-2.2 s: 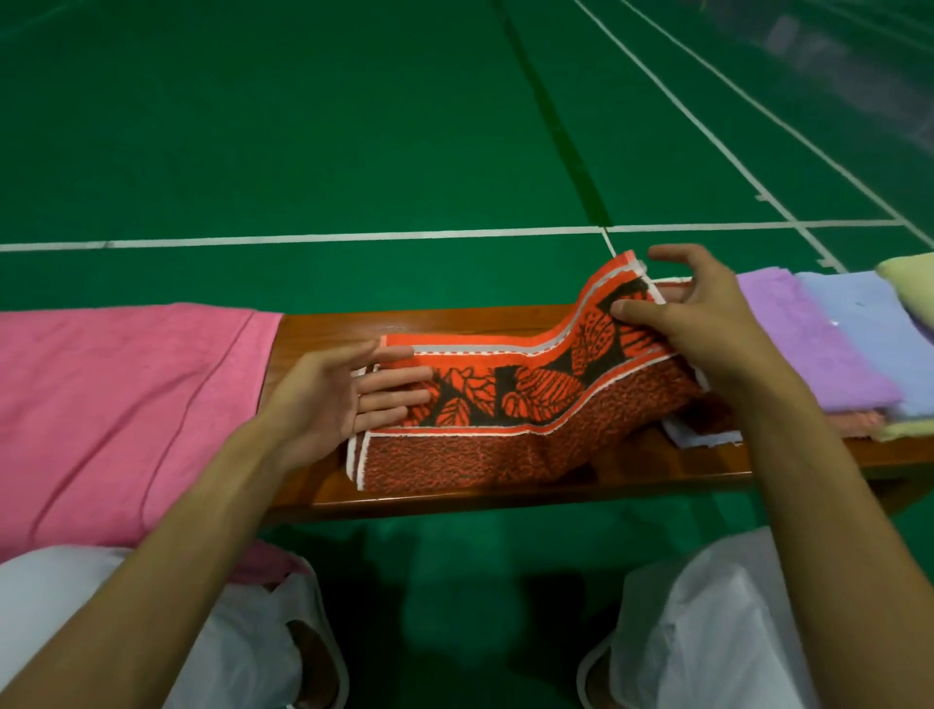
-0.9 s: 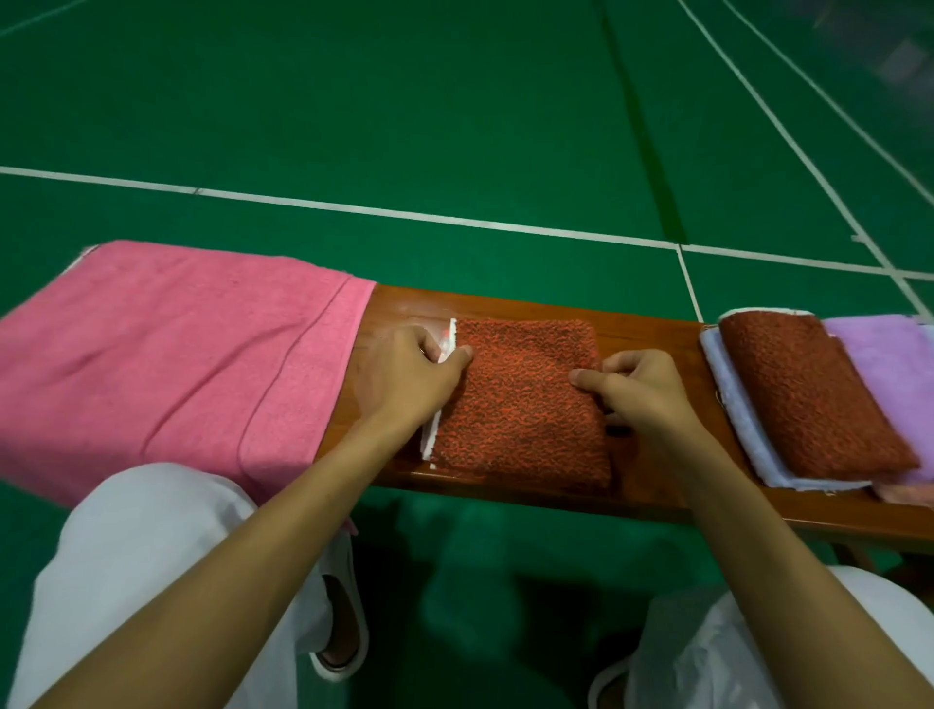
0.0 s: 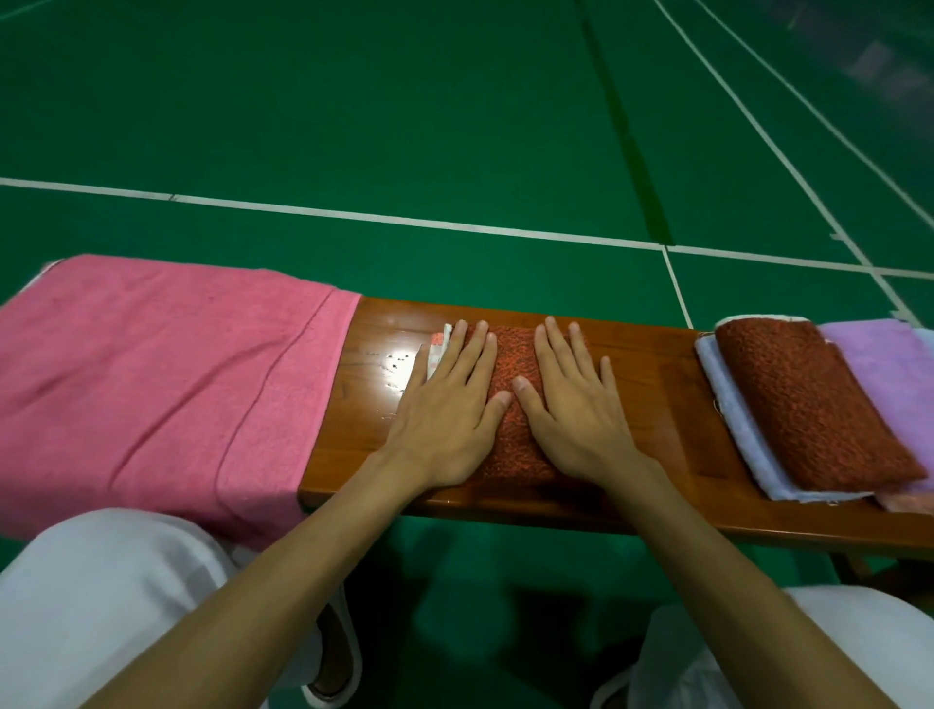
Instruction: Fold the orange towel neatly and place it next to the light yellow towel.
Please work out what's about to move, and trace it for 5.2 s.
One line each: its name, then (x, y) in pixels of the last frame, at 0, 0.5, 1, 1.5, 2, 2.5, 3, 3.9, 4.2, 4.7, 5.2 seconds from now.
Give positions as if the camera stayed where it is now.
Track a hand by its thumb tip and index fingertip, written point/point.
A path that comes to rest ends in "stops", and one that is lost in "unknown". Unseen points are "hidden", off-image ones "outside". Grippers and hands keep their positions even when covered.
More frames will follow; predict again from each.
orange patterned towel: (514, 406) (518, 395) (516, 423) (534, 427) (534, 402) (552, 404) (509, 373) (538, 391) (539, 393) (534, 396) (558, 379)
left hand: (502, 387)/(488, 330) (489, 388)/(480, 327) (463, 529)/(474, 417) (458, 452)/(478, 444) (465, 369)/(464, 393) (543, 393)/(520, 324) (564, 447)/(567, 366) (523, 396)/(512, 344) (485, 356)/(467, 341) (500, 367)/(456, 381) (514, 348)/(493, 339)
right hand: (519, 375)/(543, 323) (554, 373)/(566, 317) (554, 537)/(561, 425) (599, 473)/(587, 458) (597, 379)/(619, 409) (595, 381)/(630, 420) (561, 375)/(576, 324) (573, 382)/(571, 338) (601, 355)/(625, 308) (584, 366)/(607, 392) (614, 355)/(646, 338)

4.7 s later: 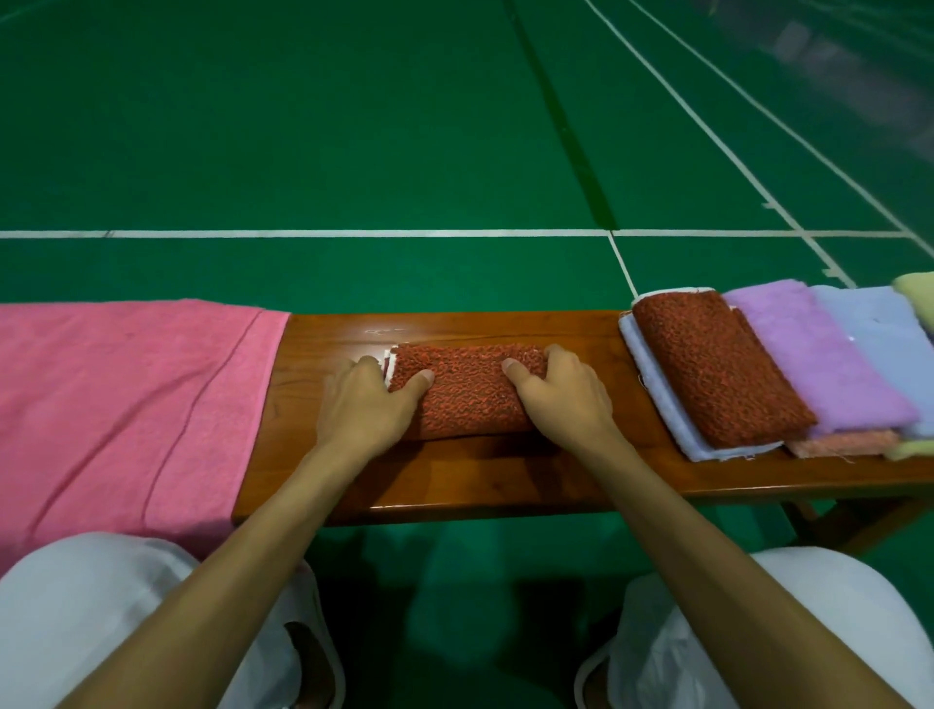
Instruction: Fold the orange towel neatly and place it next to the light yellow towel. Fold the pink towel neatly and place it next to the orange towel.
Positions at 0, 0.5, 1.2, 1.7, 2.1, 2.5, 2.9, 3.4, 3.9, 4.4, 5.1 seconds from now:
orange patterned towel: (467, 390) (483, 372) (606, 330) (849, 321) (925, 341) outside stops
pink towel: (117, 424) (117, 424) (117, 424) (117, 424) (117, 424) (117, 424) (117, 424) (117, 424) (117, 424) (117, 424) (137, 452)
left hand: (428, 366)/(390, 385) (435, 347)/(418, 340) (558, 283)/(521, 251) (825, 257)/(765, 226) (932, 275)/(880, 255) outside outside/(932, 309) outside (694, 307)/(665, 243) (326, 359)/(313, 295) outside
right hand: (509, 355)/(536, 377) (527, 342)/(560, 322) (677, 303)/(695, 297) outside outside outside outside outside (688, 280)/(678, 227) (346, 362)/(366, 310) (163, 386)/(200, 378)

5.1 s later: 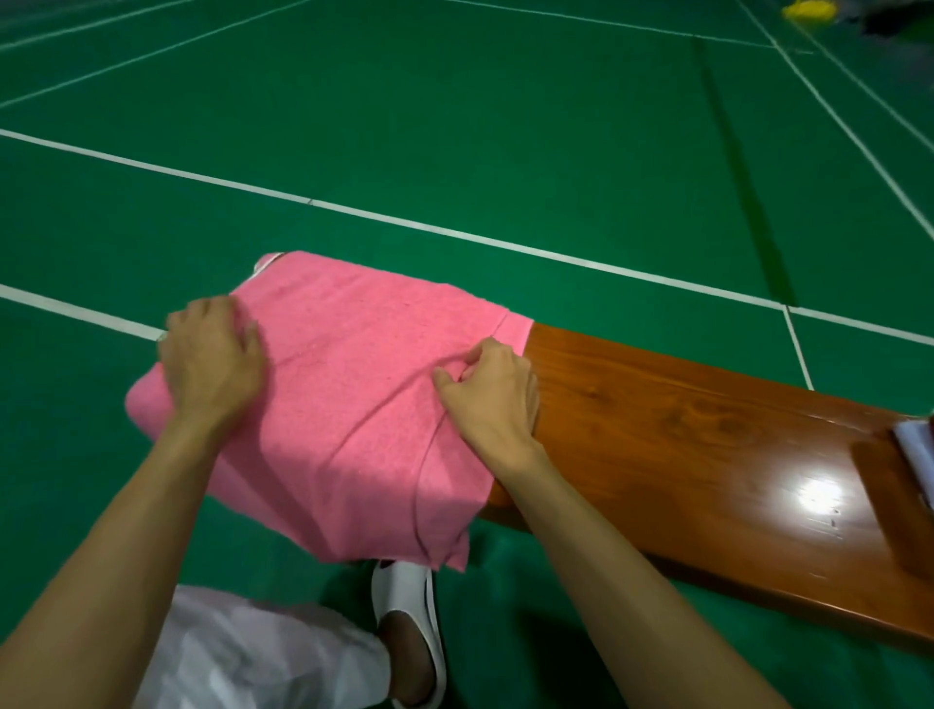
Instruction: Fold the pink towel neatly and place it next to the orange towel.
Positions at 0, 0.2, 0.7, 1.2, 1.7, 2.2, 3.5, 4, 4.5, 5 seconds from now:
pink towel: (343, 402) (342, 397) (409, 397) (631, 469) (718, 480) (702, 483) (716, 481) (710, 473) (712, 475) (836, 255)
left hand: (250, 326)/(239, 326) (232, 319)/(223, 317) (312, 291)/(306, 285) (536, 357)/(531, 359) (596, 398)/(587, 393) (632, 431)/(614, 371) (599, 419)/(610, 374) (580, 400)/(582, 378) (575, 370)/(567, 373) (651, 195)/(645, 189)
right hand: (446, 362)/(469, 362) (454, 367)/(451, 368) (578, 358)/(577, 355) (843, 422)/(838, 412) (869, 470)/(888, 453) (805, 472)/(811, 419) (875, 496)/(875, 433) (903, 480)/(908, 447) outside/(921, 445) outside

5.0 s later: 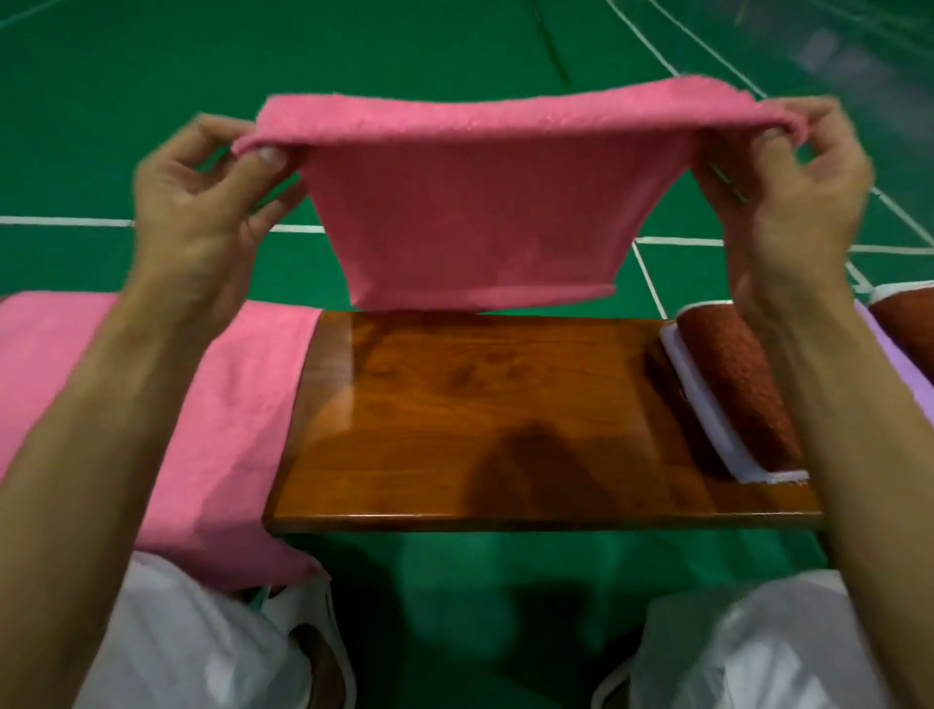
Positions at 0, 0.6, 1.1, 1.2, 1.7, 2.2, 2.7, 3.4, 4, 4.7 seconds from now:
pink towel: (496, 190) (482, 387) (479, 432) (479, 434) (476, 430) (476, 430) (479, 429) (484, 428) (481, 431) (480, 411)
left hand: (288, 158)/(266, 153) (326, 444)/(327, 433) (305, 552)/(305, 536) (347, 508)/(316, 514) (469, 388)/(462, 334) (415, 395)/(397, 337) (361, 360)/(338, 348) (379, 374)/(360, 370) (342, 392)/(357, 355) (314, 355)/(295, 326)
right hand: (736, 136)/(753, 132) (641, 444)/(657, 454) (659, 521)/(669, 519) (644, 511)/(660, 514) (474, 399)/(469, 339) (549, 392)/(564, 338) (599, 365)/(607, 347) (612, 358)/(623, 376) (607, 373)/(611, 332) (658, 370)/(662, 341)

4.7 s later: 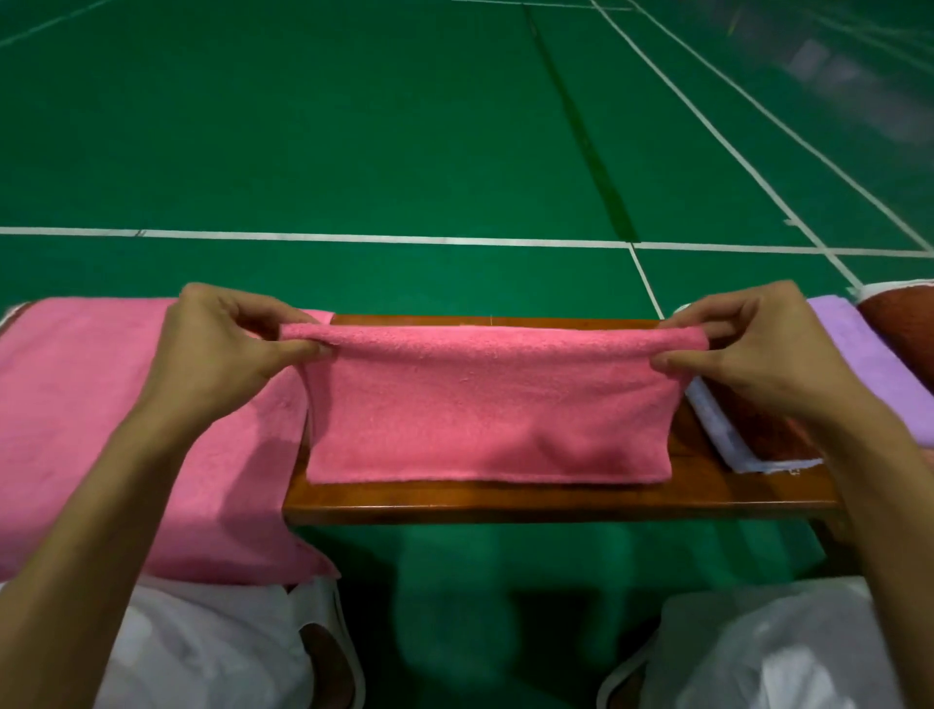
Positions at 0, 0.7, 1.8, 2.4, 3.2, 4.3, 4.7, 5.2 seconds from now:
pink towel: (490, 402) (509, 309) (489, 413) (501, 415) (589, 419) (498, 417) (500, 418) (507, 400)
left hand: (335, 351)/(316, 324) (337, 306)/(340, 283) (441, 386)/(424, 334) (468, 378)/(436, 315) (507, 340)/(520, 340) (427, 391)/(433, 372) (490, 398)/(481, 332) (495, 403)/(475, 341)
right hand: (656, 363)/(660, 336) (693, 310)/(696, 301) (520, 390)/(532, 339) (590, 366)/(649, 350) (691, 323)/(728, 273) (533, 377)/(570, 354) (501, 401)/(519, 328) (535, 390)/(526, 338)

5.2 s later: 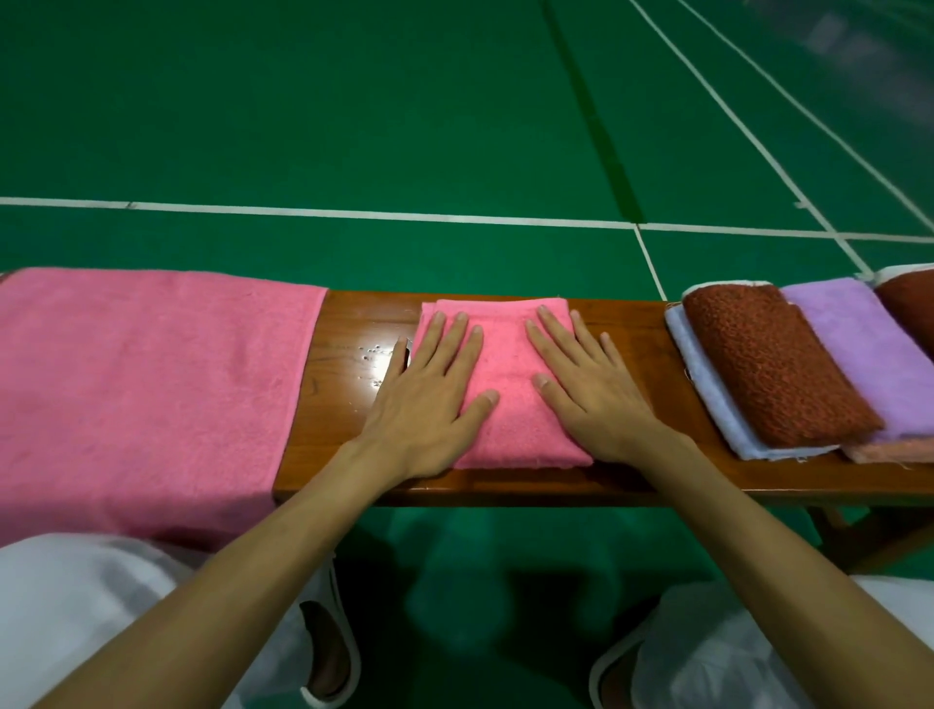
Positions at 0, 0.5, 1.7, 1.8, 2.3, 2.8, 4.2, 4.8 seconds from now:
pink towel: (508, 384) (500, 405) (506, 391) (511, 393) (503, 383) (505, 378) (852, 306) outside
left hand: (495, 388)/(475, 323) (460, 511)/(461, 401) (437, 346)/(414, 319) (477, 368)/(469, 308) (453, 371)/(455, 329) (452, 344)/(401, 397) (793, 237)/(808, 204) (927, 284)/(890, 260)
right hand: (538, 375)/(529, 320) (548, 522)/(545, 417) (578, 353)/(605, 316) (543, 373)/(557, 305) (555, 377)/(550, 328) (573, 333)/(602, 368) (909, 335)/outside outside

